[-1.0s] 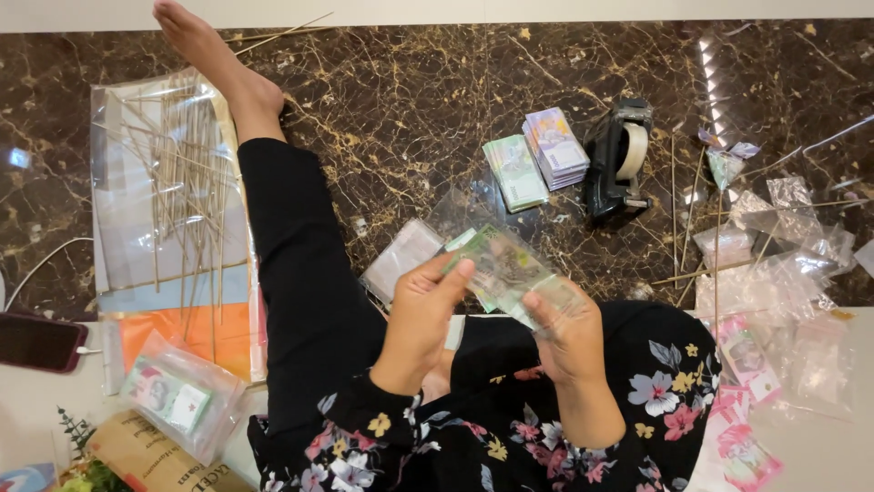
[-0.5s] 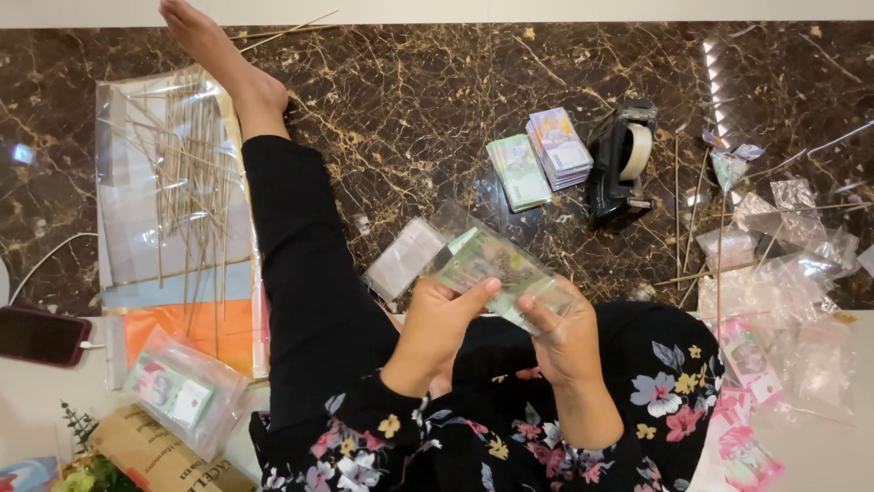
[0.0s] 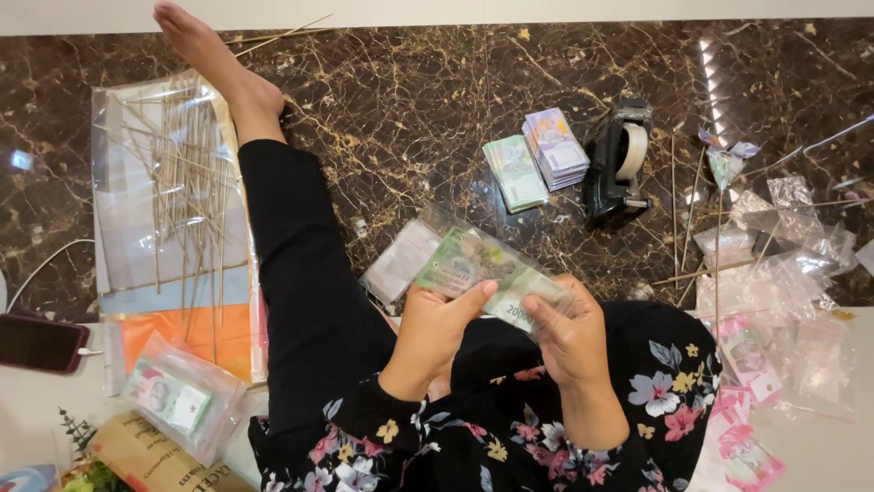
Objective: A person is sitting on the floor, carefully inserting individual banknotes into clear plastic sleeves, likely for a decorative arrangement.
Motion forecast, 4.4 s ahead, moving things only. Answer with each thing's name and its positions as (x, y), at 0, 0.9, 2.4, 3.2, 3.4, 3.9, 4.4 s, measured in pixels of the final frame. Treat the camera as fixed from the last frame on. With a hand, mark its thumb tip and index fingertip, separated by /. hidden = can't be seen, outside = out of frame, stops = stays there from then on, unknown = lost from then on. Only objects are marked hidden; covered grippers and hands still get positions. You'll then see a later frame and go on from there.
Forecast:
green 20000 banknote: (488, 277) (487, 276) (480, 272) (481, 271) (484, 266) (466, 250) (484, 257)
clear plastic sleeve: (492, 271) (490, 271) (485, 269) (489, 271) (492, 266) (471, 248) (488, 256)
left hand: (493, 283)/(481, 263) (507, 296)/(483, 258) (516, 298)/(491, 258) (480, 277)/(472, 258) (490, 284)/(471, 246) (492, 288)/(489, 245) (515, 307)/(496, 243)
right hand: (524, 302)/(540, 295) (520, 302)/(541, 298) (517, 303)/(533, 298) (511, 309)/(532, 297) (513, 302)/(535, 291) (527, 292)/(536, 282) (553, 291)/(537, 266)

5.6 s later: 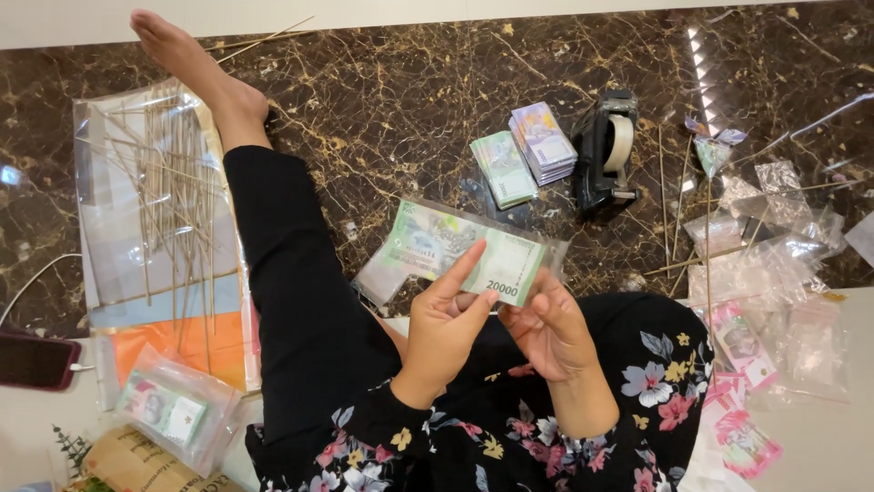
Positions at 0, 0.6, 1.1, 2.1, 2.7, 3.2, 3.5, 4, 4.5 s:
green 20000 banknote: (464, 253) (501, 244) (507, 242) (562, 266) (523, 258) (460, 247) (458, 256) (482, 270) (479, 242)
clear plastic sleeve: (474, 251) (503, 240) (507, 240) (563, 263) (523, 255) (460, 244) (457, 255) (482, 270) (479, 239)
left hand: (497, 294)/(482, 236) (491, 286)/(483, 234) (474, 277)/(471, 268) (517, 319)/(516, 257) (479, 307)/(468, 243) (446, 267)/(396, 212) (460, 262)/(455, 256) (430, 273)/(437, 262) (434, 266)/(438, 242)
right hand: (532, 299)/(530, 284) (487, 300)/(491, 287) (496, 290)/(506, 268) (523, 287)/(524, 262) (615, 238)/(598, 236) (473, 266)/(474, 253) (463, 274)/(474, 235) (526, 256)/(523, 245) (524, 241)/(531, 219)

